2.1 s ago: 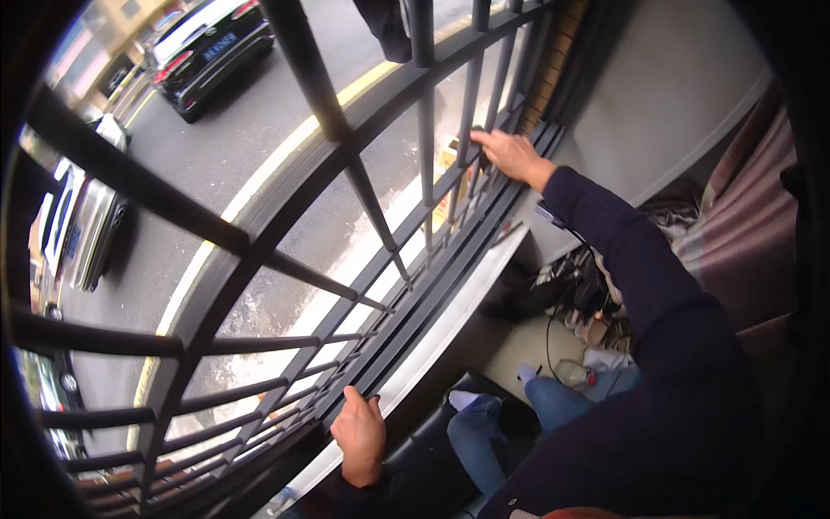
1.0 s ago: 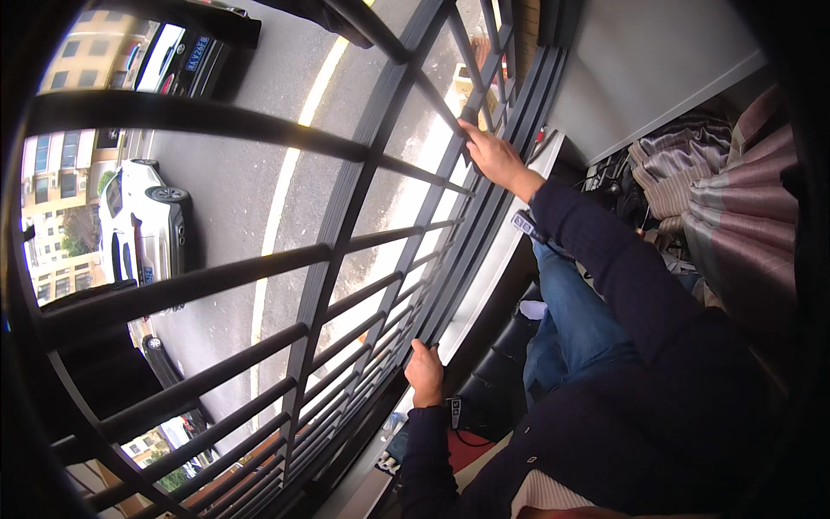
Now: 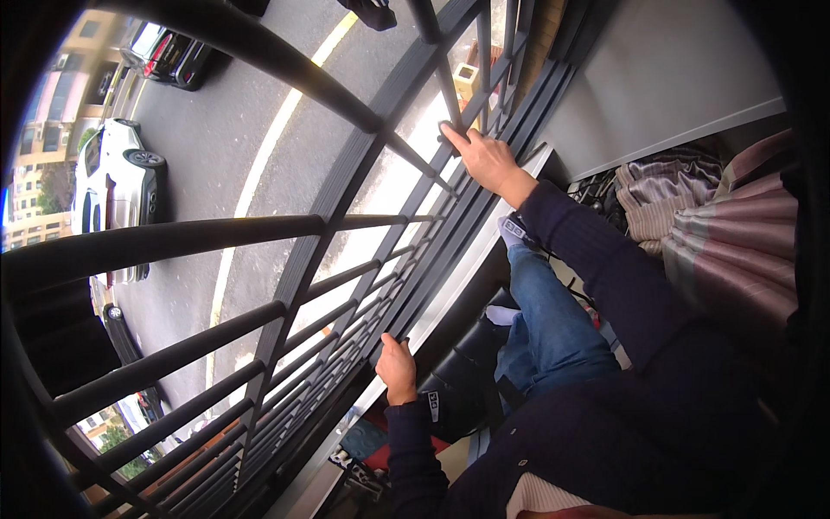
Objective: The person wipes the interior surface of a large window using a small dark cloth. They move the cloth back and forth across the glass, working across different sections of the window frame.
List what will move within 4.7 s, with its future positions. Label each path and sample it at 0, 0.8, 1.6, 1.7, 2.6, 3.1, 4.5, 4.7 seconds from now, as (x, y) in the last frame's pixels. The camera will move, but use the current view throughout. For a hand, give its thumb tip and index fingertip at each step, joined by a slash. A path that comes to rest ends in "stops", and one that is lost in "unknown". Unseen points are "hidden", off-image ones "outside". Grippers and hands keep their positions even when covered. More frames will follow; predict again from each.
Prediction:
small dark cloth: (449, 138) (454, 142) (448, 189) (448, 190) (446, 198) (442, 197) hidden (463, 153)
small dark cloth: hidden hidden hidden hidden hidden (404, 277) (395, 259) (396, 259)
left hand: (404, 341)/(391, 343) (407, 340)/(393, 342) (407, 340)/(393, 341) (406, 340)/(393, 341) (414, 336)/(396, 337) (387, 229)/(357, 214) (379, 211)/(377, 212) (380, 212)/(378, 213)
right hand: (470, 149)/(449, 121) (473, 152)/(450, 124) (448, 184)/(433, 153) (471, 157)/(440, 135) (440, 178)/(426, 159) (439, 179)/(427, 157) (454, 147)/(451, 121) (475, 161)/(454, 129)

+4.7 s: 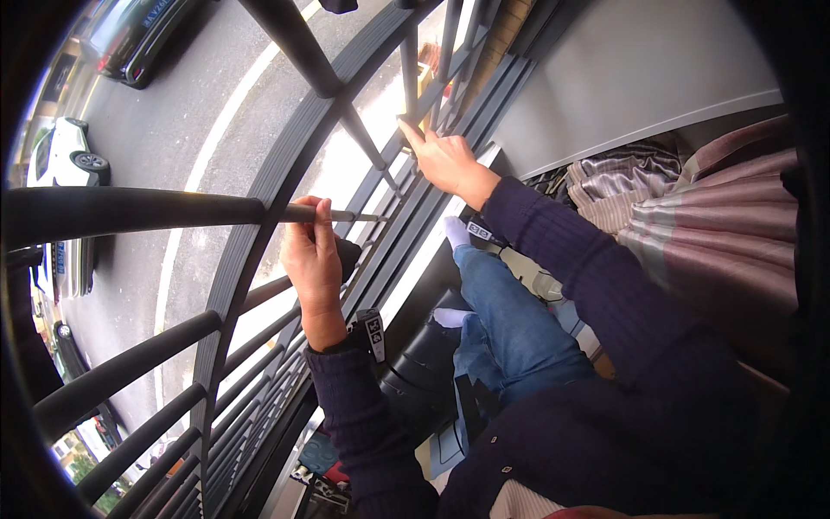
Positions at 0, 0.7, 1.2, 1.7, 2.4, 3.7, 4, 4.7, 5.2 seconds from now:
small dark cloth: (415, 145) (451, 101) (432, 92) (447, 81) (469, 65) (446, 116) (478, 62) (444, 99) (423, 69)
right hand: (427, 154)/(406, 120) (470, 115)/(447, 89) (438, 76)/(443, 80) (463, 48)/(456, 25) (469, 83)/(466, 55) (449, 98)/(442, 81) (487, 41)/(483, 22) (435, 81)/(450, 72) (406, 59)/(409, 38)

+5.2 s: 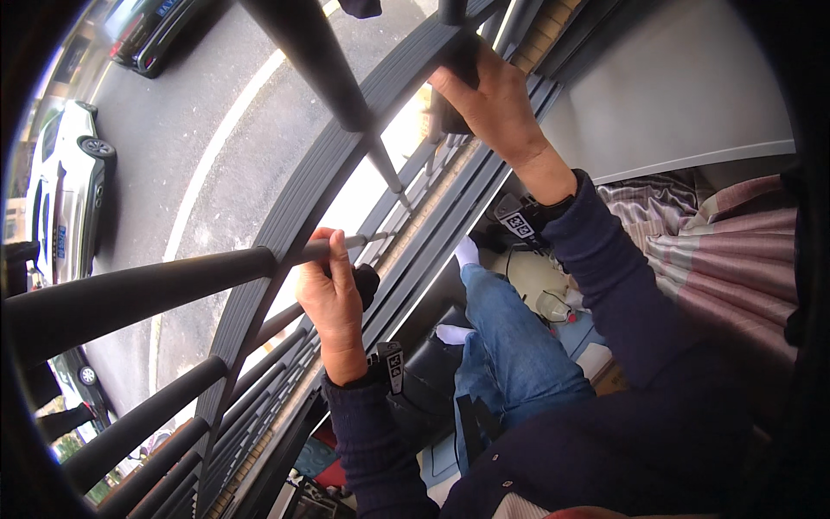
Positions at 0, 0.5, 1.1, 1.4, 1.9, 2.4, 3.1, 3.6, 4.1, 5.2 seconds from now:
small dark cloth: (454, 91) (435, 140) (425, 147) (435, 202) (385, 165) (405, 191) (415, 205) (383, 201) (417, 240) (425, 256)
small dark cloth: (366, 284) (364, 288) (387, 344) (378, 398) (376, 409) (360, 381) (364, 362) hidden hidden hidden
left hand: (341, 236)/(338, 233) (340, 235)/(339, 237) (370, 307)/(354, 295) (333, 376)/(363, 363) (344, 394)/(361, 375) (343, 362)/(344, 359) (376, 355)/(345, 342) stops
right hand: (436, 79)/(441, 54) (423, 140)/(432, 122) (428, 162)/(415, 132) (424, 177)/(413, 162) (373, 154)/(382, 111) (406, 196)/(404, 169) (423, 211)/(407, 171) (409, 206)/(389, 168) (434, 239)/(407, 196) (436, 276)/(427, 256)

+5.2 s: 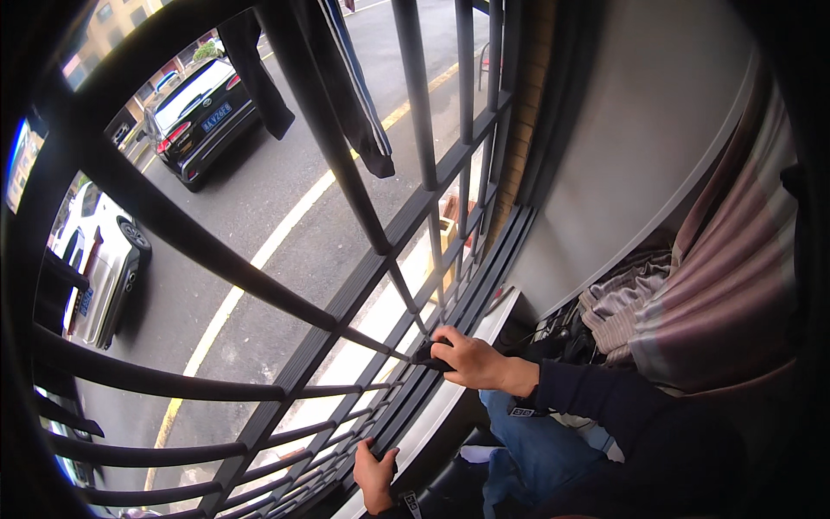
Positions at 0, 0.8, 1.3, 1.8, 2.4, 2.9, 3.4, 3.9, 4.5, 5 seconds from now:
small dark cloth: (436, 356) (451, 380) (450, 367) (440, 373) (431, 420) (438, 428) (436, 438) (442, 440) (446, 428) (448, 421)
left hand: (397, 452)/(369, 444) (401, 449)/(374, 441) (402, 446)/(377, 438) (403, 446)/(376, 438) (429, 440)/(427, 432) (434, 438)/(429, 437) (426, 446)/(420, 444) (431, 444)/(422, 437) (436, 438)/(424, 433) (442, 438)/(431, 439)
right hand: (446, 371)/(437, 354) (440, 372)/(437, 376) (430, 358)/(428, 354) (425, 361)/(418, 358) (422, 426)/(416, 416) (427, 432)/(425, 417) (432, 435)/(423, 430) (440, 442)/(431, 435) (452, 437)/(433, 427) (447, 430)/(438, 416)

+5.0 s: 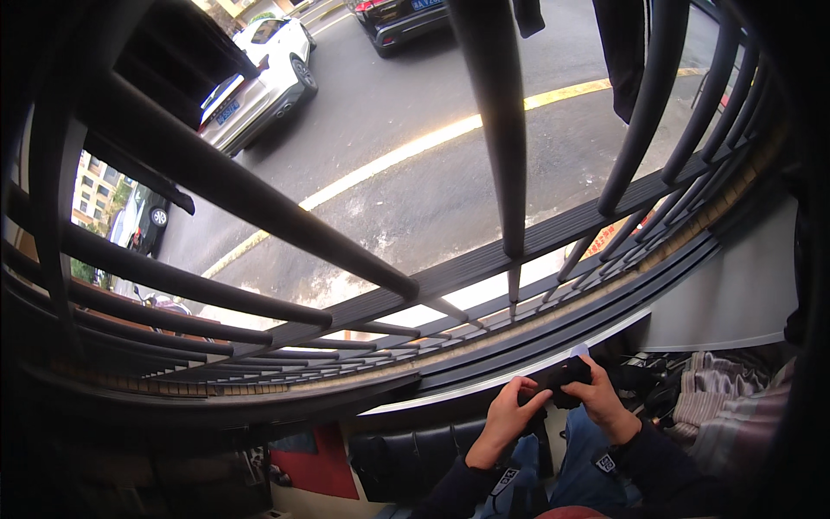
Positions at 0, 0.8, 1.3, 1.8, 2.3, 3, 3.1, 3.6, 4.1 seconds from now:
small dark cloth: (565, 381) (568, 393) (615, 269) (600, 287) (591, 251) (592, 252) (590, 262) (633, 257) (603, 285)
left hand: (547, 394)/(534, 388) (558, 394)/(551, 386) (484, 378)/(467, 355) stops
right hand: (562, 389)/(564, 370) (565, 375)/(559, 375) (607, 259)/(608, 250) (594, 297)/(602, 265) (587, 276)/(593, 248) (590, 289)/(596, 250) (593, 290)/(594, 250) (641, 270)/(622, 260) (600, 281)/(602, 249)

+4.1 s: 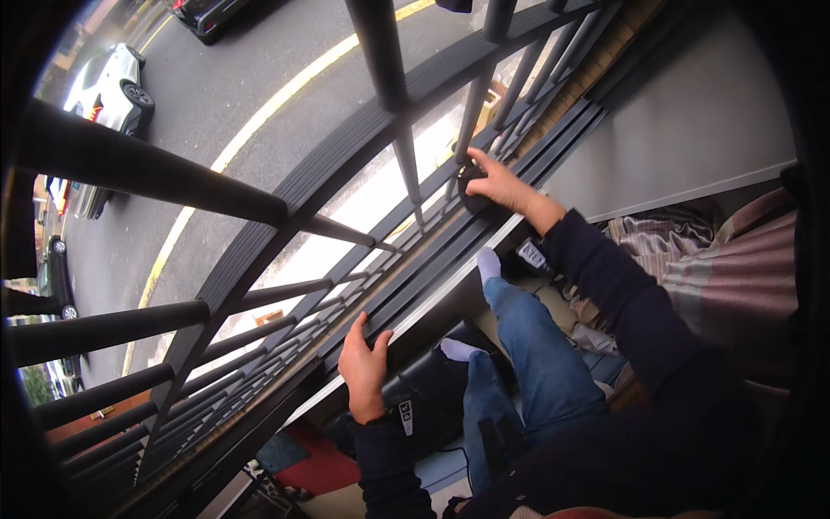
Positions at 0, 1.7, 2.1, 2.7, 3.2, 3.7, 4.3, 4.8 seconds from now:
small dark cloth: (473, 188) (469, 170) (454, 173) (445, 212) (438, 195) (450, 166) (481, 172) (477, 187)
right hand: (468, 186)/(460, 151) (463, 165)/(469, 152) (457, 203)/(452, 166) (451, 220)/(433, 188) (454, 214)/(429, 188) (472, 197)/(444, 167) (502, 190)/(478, 163) (475, 210)/(470, 166)

